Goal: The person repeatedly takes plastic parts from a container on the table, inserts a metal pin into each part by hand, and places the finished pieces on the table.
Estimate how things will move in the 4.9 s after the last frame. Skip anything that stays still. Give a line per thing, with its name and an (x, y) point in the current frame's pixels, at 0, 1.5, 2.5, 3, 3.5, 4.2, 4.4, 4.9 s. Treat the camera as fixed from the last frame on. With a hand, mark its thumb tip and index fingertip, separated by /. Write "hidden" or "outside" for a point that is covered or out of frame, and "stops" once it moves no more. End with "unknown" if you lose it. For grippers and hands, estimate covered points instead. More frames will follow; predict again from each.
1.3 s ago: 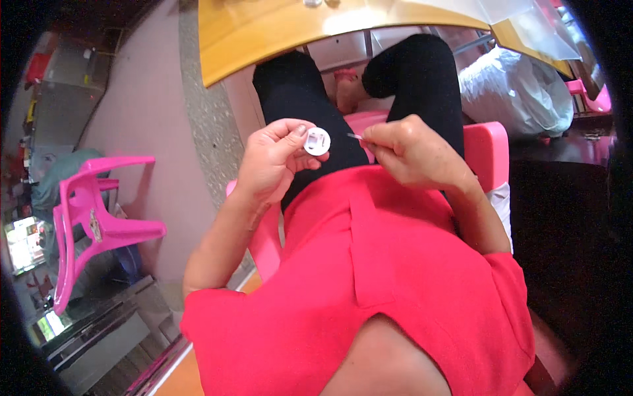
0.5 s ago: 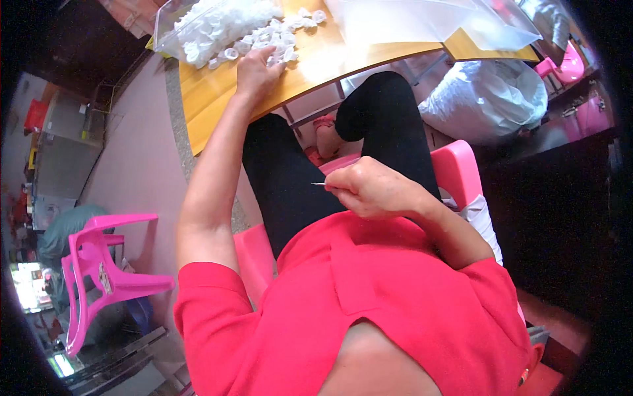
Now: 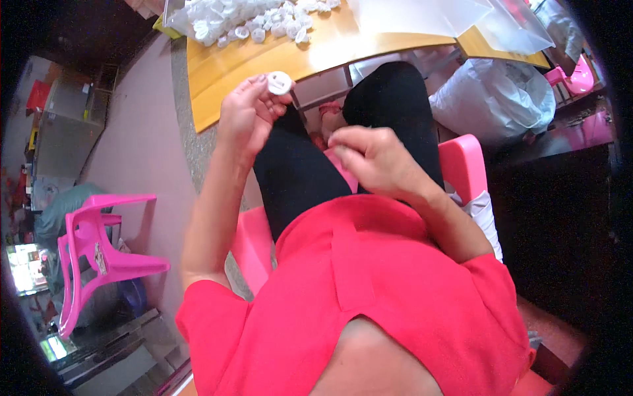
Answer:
white round plastic part: (279, 83) (292, 184) (295, 184) (297, 178) stops
thin metal pin tool: (329, 150) (308, 190) (306, 183) (310, 177) stops
left hand: (262, 79)/(276, 74) (297, 198)/(290, 165) (303, 196)/(294, 170) (287, 183)/(291, 163) (290, 184)/(294, 163) stops
right hand: (339, 151)/(336, 151) (330, 201)/(315, 187) (325, 196)/(317, 190) (336, 193)/(322, 173) (340, 191)/(321, 170) (332, 196)/(323, 177) (325, 193)/(325, 181) (338, 194)/(324, 172)

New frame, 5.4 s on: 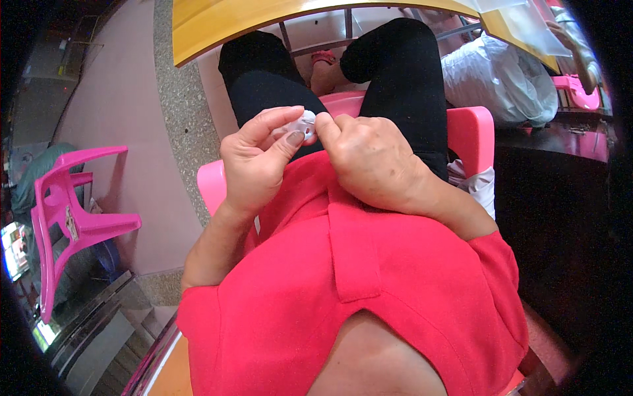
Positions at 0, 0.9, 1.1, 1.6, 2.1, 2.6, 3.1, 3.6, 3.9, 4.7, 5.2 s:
white round plastic part: (303, 126) (304, 126) (306, 127) (311, 136) (311, 129) (304, 124) (299, 116) (298, 117) (298, 118) (297, 113) (299, 119)
thin metal pin tool: (313, 124) (316, 124) (317, 126) (323, 134) (323, 131) (317, 124) (314, 123) (313, 123) (311, 123) (311, 118) (311, 126)
left hand: (300, 133)/(299, 108) (294, 134)/(297, 108) (296, 135)/(299, 109) (303, 141)/(306, 120) (303, 138)/(305, 110) (298, 136)/(298, 105) (297, 132)/(291, 100) (299, 134)/(290, 101) (300, 134)/(289, 101) (298, 130)/(288, 99) (301, 133)/(295, 104)
right hand: (338, 145)/(331, 128) (343, 147)/(341, 129) (345, 146)/(340, 119) (342, 149)/(345, 135) (349, 151)/(349, 137) (344, 146)/(335, 133) (327, 133)/(316, 139) (323, 135)/(313, 148) (328, 140)/(320, 141) (320, 134)/(312, 139) (328, 146)/(331, 136)

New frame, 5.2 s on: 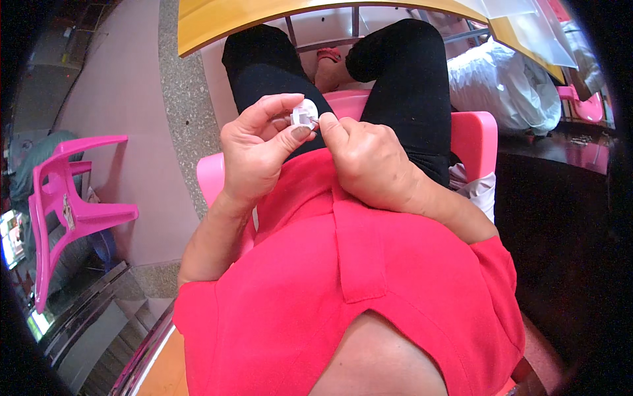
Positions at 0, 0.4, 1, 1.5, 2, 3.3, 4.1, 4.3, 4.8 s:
white round plastic part: (305, 115) (312, 126) (317, 123) (319, 130) (317, 138) (312, 124) (319, 136) (304, 114) (292, 113)
thin metal pin tool: (316, 123) (321, 132) (329, 138) (325, 135) (323, 142) (320, 126) (331, 104) (333, 101) (344, 111)
left hand: (306, 129)/(302, 99) (315, 135)/(316, 116) (307, 125)/(315, 111) (308, 127)/(317, 115) (310, 129)/(319, 123) (294, 114)/(309, 107) (307, 123)/(316, 121) (282, 108)/(299, 97) (267, 110)/(281, 95)
right hand: (333, 143)/(336, 134) (343, 145)/(341, 121) (360, 154)/(355, 135) (355, 151)/(352, 133) (346, 152)/(353, 143) (347, 146)/(348, 133) (350, 150)/(353, 142) (363, 122)/(358, 111) (370, 123)/(359, 113)

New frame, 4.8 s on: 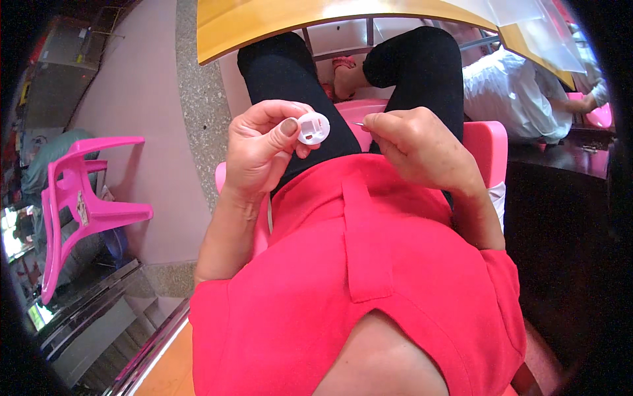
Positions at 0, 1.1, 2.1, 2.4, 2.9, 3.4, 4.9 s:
white round plastic part: hidden hidden (327, 150) (312, 156) (316, 156) (313, 137) (314, 143)
thin metal pin tool: (361, 125) hidden (337, 116) (328, 160) (331, 159) (325, 139) (330, 142)
left hand: (289, 124)/(302, 109) outside (319, 159)/(325, 124) (312, 174)/(308, 132) (317, 173)/(314, 135) (309, 150)/(310, 121) (302, 145)/(312, 125)
right hand: (385, 137)/(375, 127) (380, 129)/(382, 129) (355, 137)/(360, 135) (356, 172)/(337, 154) (357, 174)/(340, 153) (353, 158)/(332, 140) (362, 162)/(352, 143)

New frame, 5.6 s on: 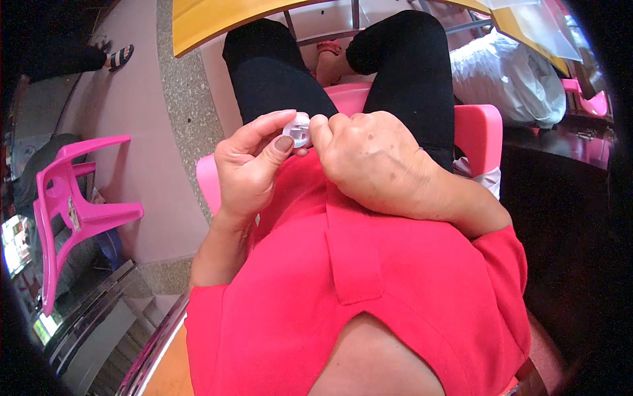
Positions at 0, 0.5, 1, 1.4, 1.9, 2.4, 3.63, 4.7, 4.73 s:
white round plastic part: (298, 130) (299, 130) (292, 117) (292, 117) (290, 115) (293, 118) (296, 131) (305, 142) (305, 143)
thin metal pin tool: (307, 128) (308, 126) (307, 118) (305, 120) (307, 116) (305, 123) (309, 131) (311, 144) (311, 146)
left hand: (289, 139)/(293, 113) (289, 132)/(295, 114) (283, 124)/(283, 101) (286, 124)/(286, 100) (281, 125)/(282, 98) (286, 127)/(284, 100) (302, 139)/(302, 118) (301, 133)/(307, 120) (302, 133)/(307, 120)
right hand: (333, 143)/(333, 128) (331, 147)/(328, 136) (324, 131)/(313, 129) (323, 136)/(313, 135) (327, 134)/(318, 130) (324, 140)/(320, 137) (337, 149)/(332, 139) (336, 156)/(339, 147) (336, 157)/(338, 148)

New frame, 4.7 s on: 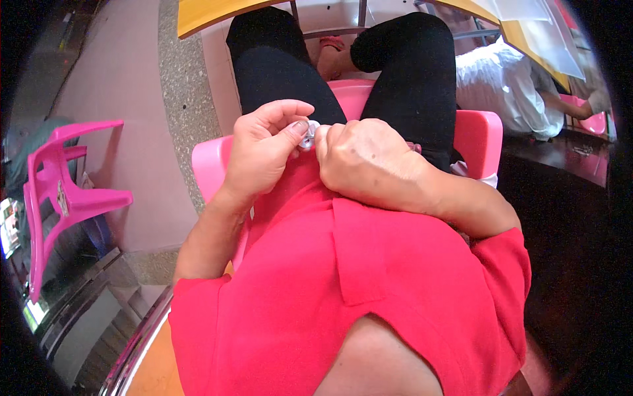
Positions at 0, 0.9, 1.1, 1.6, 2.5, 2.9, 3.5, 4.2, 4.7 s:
white round plastic part: (308, 135) (304, 126) (305, 126) (308, 133) (310, 141) (291, 114) (295, 116) (296, 112) (288, 89)
thin metal pin tool: (314, 138) (320, 128) (314, 130) (312, 135) (315, 146) (317, 116) (304, 120) (314, 110) (328, 74)
left hand: (305, 124)/(311, 111) (289, 114)/(298, 114) (291, 115)/(299, 114) (302, 121)/(307, 125) (306, 127)/(310, 131) (273, 99)/(287, 99) (282, 103)/(292, 103) (274, 99)/(291, 95) (269, 78)/(281, 74)
right hand: (339, 151)/(341, 142) (351, 146)/(341, 118) (345, 145)/(337, 119) (343, 148)/(344, 131) (338, 159)/(344, 149) (344, 136)/(351, 124) (332, 133)/(333, 120) (348, 126)/(344, 114) (355, 92)/(352, 86)

